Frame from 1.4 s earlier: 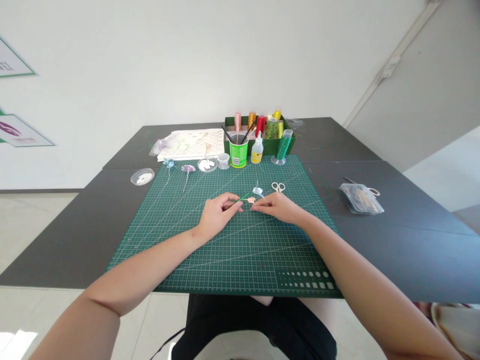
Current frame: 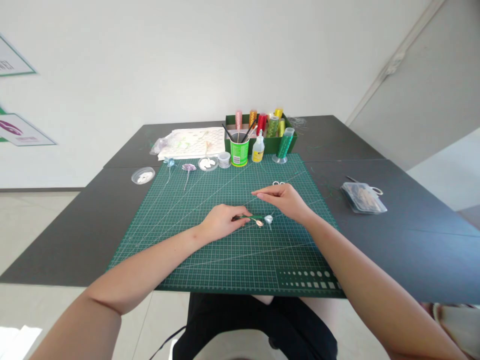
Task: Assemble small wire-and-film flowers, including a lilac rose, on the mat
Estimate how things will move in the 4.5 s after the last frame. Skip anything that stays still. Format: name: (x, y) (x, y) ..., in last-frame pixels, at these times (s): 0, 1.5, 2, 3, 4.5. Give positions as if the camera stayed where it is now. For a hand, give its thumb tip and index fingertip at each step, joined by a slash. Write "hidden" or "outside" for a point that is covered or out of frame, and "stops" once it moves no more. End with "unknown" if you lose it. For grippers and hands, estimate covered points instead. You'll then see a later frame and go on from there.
wire flower sprig with peach and light blue blossoms: (258, 219) (260, 218) (251, 197) (243, 188) (262, 224)
left hand: (248, 220)/(251, 220) (250, 219)/(250, 218) (245, 203)/(246, 202) (244, 196)/(241, 198) (255, 230)/(252, 236)
right hand: (256, 195)/(251, 195) (255, 200)/(250, 200) (252, 209)/(251, 213) (249, 205)/(239, 196) (253, 207)/(244, 206)

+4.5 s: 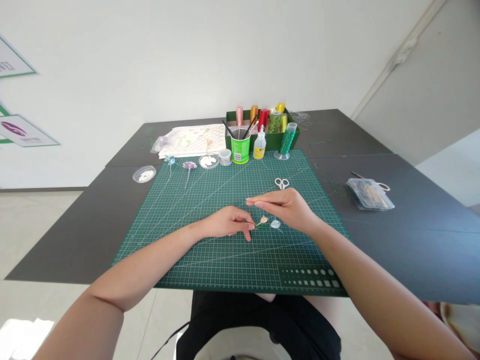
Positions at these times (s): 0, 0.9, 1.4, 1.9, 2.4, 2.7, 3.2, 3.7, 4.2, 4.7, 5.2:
wire flower sprig with peach and light blue blossoms: (263, 222) (264, 224) (262, 213) (243, 186) (249, 195) (262, 216) (267, 222) (261, 207) (247, 191) stops
left hand: (256, 228)/(253, 234) (257, 232)/(255, 235) (256, 220)/(255, 220) (241, 195)/(241, 192) (244, 203)/(245, 202) (252, 221)/(255, 223) (258, 229)/(257, 231) (254, 216)/(253, 215) (247, 202)/(246, 199) stops
right hand: (254, 205)/(245, 204) (254, 199)/(248, 202) (260, 198)/(259, 205) (255, 214)/(253, 219) (265, 222)/(255, 223) (263, 208)/(253, 207) (258, 195)/(249, 194) (258, 188)/(253, 200) (270, 176)/(263, 192) (265, 186)/(261, 189) (265, 187)/(264, 193)

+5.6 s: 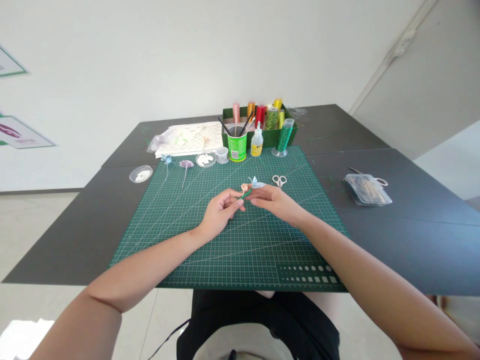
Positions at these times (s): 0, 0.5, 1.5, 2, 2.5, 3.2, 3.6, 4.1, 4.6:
wire flower sprig with peach and light blue blossoms: (246, 190) (246, 191) (267, 224) (270, 229) (269, 223) (256, 199) (259, 205) (258, 204) (255, 202)
left hand: (245, 202)/(244, 199) (242, 200)/(243, 198) (254, 228)/(260, 227) (255, 230)/(259, 229) (256, 228)/(259, 226) (247, 210)/(252, 205) (249, 213)/(255, 209) (248, 212)/(253, 209) (247, 210)/(251, 207)
right hand: (249, 202)/(240, 191) (248, 202)/(243, 198) (252, 200)/(245, 202) (254, 195)/(249, 196) (255, 192)/(251, 194) (266, 181)/(264, 187) (278, 165)/(270, 173) (275, 169)/(271, 177) (272, 177)/(267, 186)

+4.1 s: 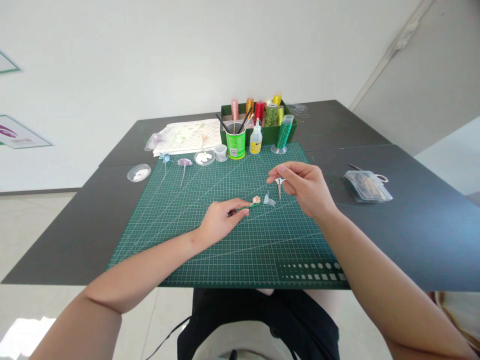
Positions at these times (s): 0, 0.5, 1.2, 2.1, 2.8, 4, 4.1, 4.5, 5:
wire flower sprig with peach and light blue blossoms: (257, 202) (255, 200) (255, 199) (252, 197) (243, 187) (237, 178) (236, 177) (236, 178) (240, 181)
left hand: (247, 211)/(252, 207) (246, 209)/(250, 205) (246, 208)/(251, 204) (244, 205)/(248, 203) (240, 197)/(240, 195) (231, 184)/(234, 188) (232, 183)/(234, 190) (234, 185)/(235, 192) (237, 187)/(238, 192)
right hand: (274, 166)/(270, 175) (271, 174)/(266, 183) (271, 174)/(267, 182) (266, 181)/(264, 189) (236, 234)/(238, 241) (247, 195)/(248, 202) (248, 195)/(249, 202) (250, 192)/(249, 197) (253, 189)/(249, 195)

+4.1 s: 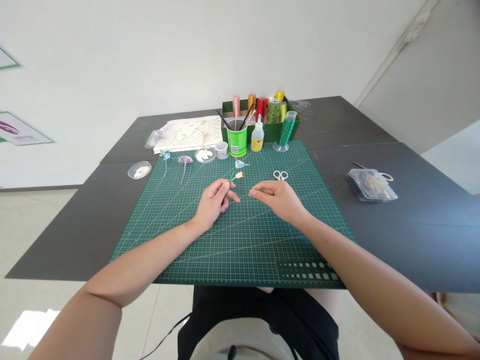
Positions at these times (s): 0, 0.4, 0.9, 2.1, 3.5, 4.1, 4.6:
wire flower sprig with peach and light blue blossoms: (237, 175) (237, 176) (241, 179) (237, 175) (267, 219) (268, 221) (273, 231)
left hand: (232, 181)/(234, 188) (235, 183)/(236, 190) (237, 185)/(238, 190) (235, 182)/(236, 187) (251, 221)/(254, 222) (256, 227)/(257, 224) (258, 232)/(258, 229)
right hand: (249, 193)/(250, 200) (251, 190)/(250, 195) (254, 188)/(249, 193) (249, 196)/(248, 202) (254, 183)/(252, 186) (250, 195)/(246, 197) (252, 189)/(247, 192)

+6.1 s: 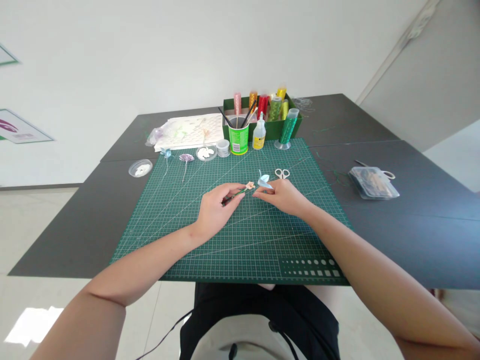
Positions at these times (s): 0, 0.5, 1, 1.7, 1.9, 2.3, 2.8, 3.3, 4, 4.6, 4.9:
wire flower sprig with peach and light blue blossoms: (251, 187) (235, 175) (239, 178) (243, 181) (243, 182) (251, 208) (269, 219) (269, 219) (263, 207) (248, 184) (249, 189)
left hand: (243, 195)/(245, 188) (238, 185)/(232, 183) (243, 188)/(238, 187) (246, 191)/(241, 190) (243, 194)/(240, 192) (252, 212)/(250, 212) (261, 229)/(257, 232) (257, 222)/(257, 224) (251, 205)/(251, 203) (238, 189)/(237, 189) (239, 193)/(240, 191)
right hand: (254, 194)/(256, 200) (278, 165)/(277, 169) (276, 167)/(277, 181) (247, 195)/(241, 200) (249, 199)/(247, 209) (252, 203)/(250, 213) (254, 200)/(250, 206) (259, 188)/(256, 195) (257, 191)/(255, 197) (254, 210)/(251, 214) (255, 217)/(248, 219)

